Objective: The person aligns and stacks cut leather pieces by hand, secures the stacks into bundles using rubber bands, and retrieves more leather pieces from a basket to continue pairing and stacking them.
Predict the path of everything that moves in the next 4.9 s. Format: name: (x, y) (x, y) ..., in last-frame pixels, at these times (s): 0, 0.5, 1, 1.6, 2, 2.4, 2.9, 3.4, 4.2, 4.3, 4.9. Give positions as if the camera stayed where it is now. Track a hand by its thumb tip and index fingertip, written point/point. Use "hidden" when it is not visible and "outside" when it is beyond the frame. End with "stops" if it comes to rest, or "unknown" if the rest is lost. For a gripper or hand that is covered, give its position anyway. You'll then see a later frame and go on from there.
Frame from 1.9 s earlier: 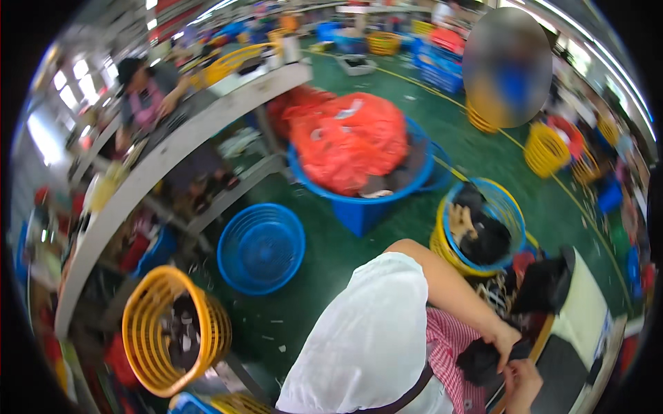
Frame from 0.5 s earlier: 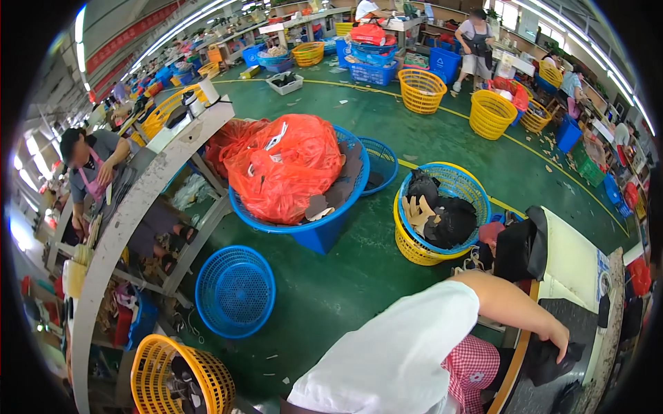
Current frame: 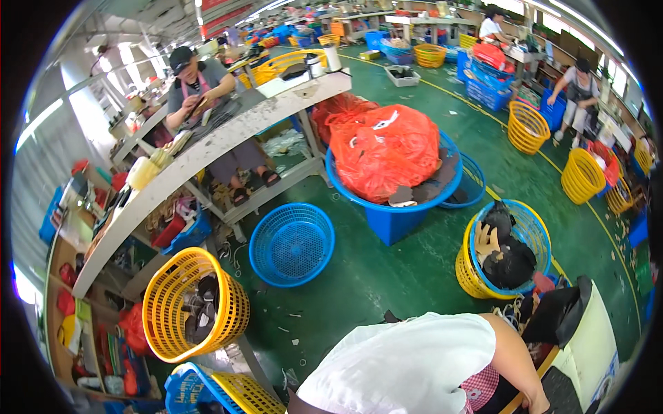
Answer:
stack of black fabric pieces: (559, 395) (556, 392) (558, 390) (555, 391) outside outside outside outside outside stops
left hand: outside outside outside (549, 397)/(557, 390) outside outside outside outside outside outside outside
right hand: outside/(549, 413) (567, 411)/(572, 402) unknown

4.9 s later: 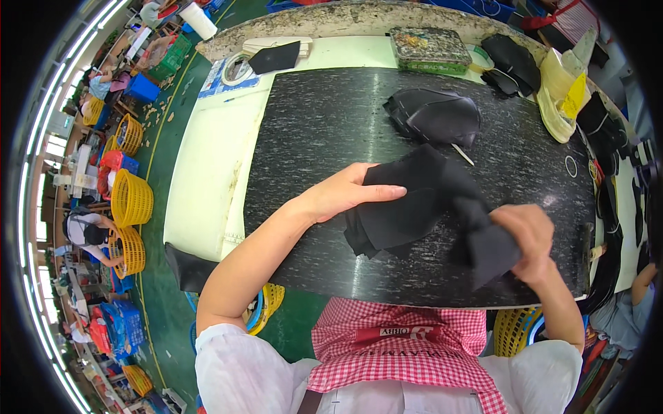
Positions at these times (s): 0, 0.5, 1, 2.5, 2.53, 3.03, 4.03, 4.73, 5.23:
stack of black fabric pieces: (399, 202) (412, 194) (477, 185) (508, 178) stops
small stack of black fabric pieces: (485, 243) (537, 206) (564, 205) stops
black fabric piece: hidden hidden hidden hidden hidden hidden (423, 262) (455, 250) hidden
left hand: (397, 187)/(404, 186) (402, 206)/(405, 183) (467, 176)/(467, 168) (419, 266)/(425, 235) (419, 263)/(424, 234) (419, 262)/(425, 246) (425, 119)/(430, 94) (427, 264)/(433, 240) (421, 265)/(424, 245)
right hand: (492, 238)/(493, 214) (522, 229)/(532, 185) (567, 232)/(580, 201) (471, 269)/(485, 242) (468, 268)/(484, 241) (472, 268)/(481, 246) (447, 296)/(441, 274) (473, 279)/(483, 250) (460, 274)/(476, 261)

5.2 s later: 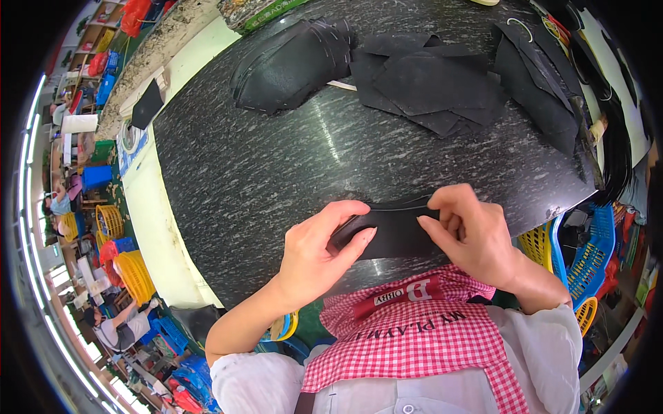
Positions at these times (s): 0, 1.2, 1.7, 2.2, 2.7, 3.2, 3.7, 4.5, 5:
black leather piece: hidden (300, 69) (383, 235) (385, 230) (383, 229) hidden hidden hidden hidden
black leather piece: hidden hidden hidden hidden hidden (306, 71) (303, 144) (385, 231) (393, 226)
black fabric piece: hidden (360, 231) (378, 209) hidden hidden hidden hidden hidden hidden
black fabric piece: hidden hidden hidden hidden (419, 84) (364, 238) (364, 238) hidden hidden
left hand: (367, 233)/(361, 209) (280, 84)/(275, 66) (356, 242)/(350, 212) (361, 230)/(353, 214) (290, 88)/(272, 56) (286, 89)/(275, 65) (264, 188)/(249, 162) (355, 243)/(339, 212) (378, 247)/(369, 205)
right hand: (423, 223)/(434, 203) (397, 263)/(382, 234) (422, 233)/(424, 209) (431, 218)/(428, 210) (446, 127)/(437, 109) (370, 148)/(369, 131) (468, 309)/(460, 290) (418, 216)/(420, 212) (435, 219)/(435, 190)

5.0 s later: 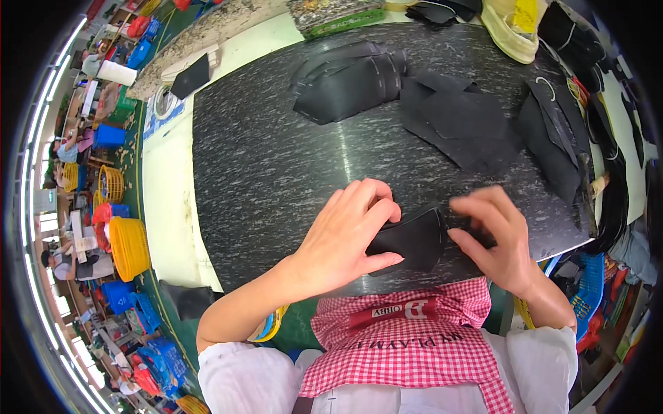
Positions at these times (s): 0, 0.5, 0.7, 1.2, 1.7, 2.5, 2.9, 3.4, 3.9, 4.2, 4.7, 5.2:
black leather piece: (408, 242) (400, 240) (397, 246) (413, 242) (268, 138) (244, 151) stops
black leather piece: hidden hidden hidden hidden hidden (363, 83) (426, 246) (429, 238) (434, 241) (428, 242) (414, 241) hidden
black fabric piece: hidden hidden hidden hidden (459, 123) (418, 236) hidden hidden hidden hidden hidden hidden
left hand: (393, 258)/(394, 217) (377, 300)/(391, 286) (372, 296)/(395, 281) (384, 272)/(395, 250) (280, 155)/(276, 107) (352, 96)/(355, 68) (407, 270)/(415, 238) (400, 247)/(411, 228) (404, 248)/(415, 231) (402, 250)/(410, 237) (352, 80)/(347, 51) (351, 92)/(351, 67)
right hand: (450, 239)/(454, 213) (439, 264)/(443, 218) (435, 261)/(438, 231) (459, 239)/(456, 217) (468, 154)/(469, 131) (436, 272)/(431, 226) (450, 267)/(463, 246) (459, 240)/(459, 231) (460, 248)/(461, 239) (451, 260)/(442, 245) (460, 176)/(454, 151) (433, 268)/(424, 242)

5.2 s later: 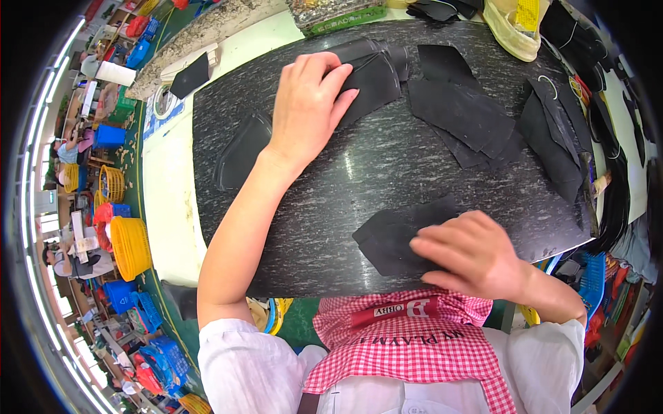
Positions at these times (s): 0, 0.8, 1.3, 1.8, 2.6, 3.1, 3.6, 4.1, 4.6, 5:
black leather piece: (368, 88) (416, 265) (417, 251) (414, 252) hidden hidden hidden hidden hidden hidden
black leather piece: hidden hidden hidden hidden (399, 153) (416, 252) (411, 248) (418, 246) (260, 144) (225, 166)
black fabric piece: (402, 240) (415, 218) (415, 218) (396, 214) (413, 245) hidden hidden hidden hidden hidden
black fabric piece: hidden hidden hidden hidden hidden hidden hidden hidden (449, 105) (396, 230)
left hand: (349, 91)/(349, 66) (386, 265)/(389, 235) (386, 256)/(386, 243) (393, 293)/(406, 263) (364, 171)/(363, 150) (384, 257)/(384, 226) (383, 253)/(373, 228) (396, 258)/(399, 227) (265, 147)/(264, 113) (349, 112)/(341, 95)
right hand: (433, 269)/(424, 243) (448, 264)/(464, 236) (453, 239)/(458, 233) (438, 191)/(441, 185) (464, 253)/(470, 208) (448, 250)/(450, 242) (428, 262)/(431, 257) (466, 161)/(470, 149) (470, 147)/(466, 128) (460, 256)/(454, 237)

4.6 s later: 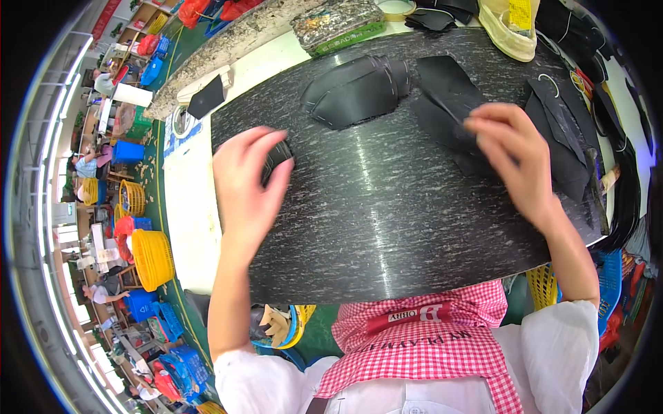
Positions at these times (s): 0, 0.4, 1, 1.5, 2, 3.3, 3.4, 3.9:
black leather piece: (277, 160) (243, 182) stops
black leather piece: hidden (358, 98) (412, 242) (419, 244) (383, 228) stops
black fabric piece: (452, 116) (406, 238) hidden hidden hidden hidden hidden hidden
left hand: (281, 164)/(278, 132) (357, 129)/(348, 113) (386, 243)/(385, 211) (384, 243)/(393, 231) (407, 223)/(413, 212) (397, 279)/(400, 253) (390, 263)/(398, 243) (394, 262)/(399, 242)
right hand: (474, 155)/(469, 137) (469, 262)/(462, 243) (443, 246)/(448, 237) (446, 263)/(447, 255) (474, 144)/(472, 131) (446, 269)/(453, 262) (446, 254)/(446, 246) (457, 247)/(455, 241)

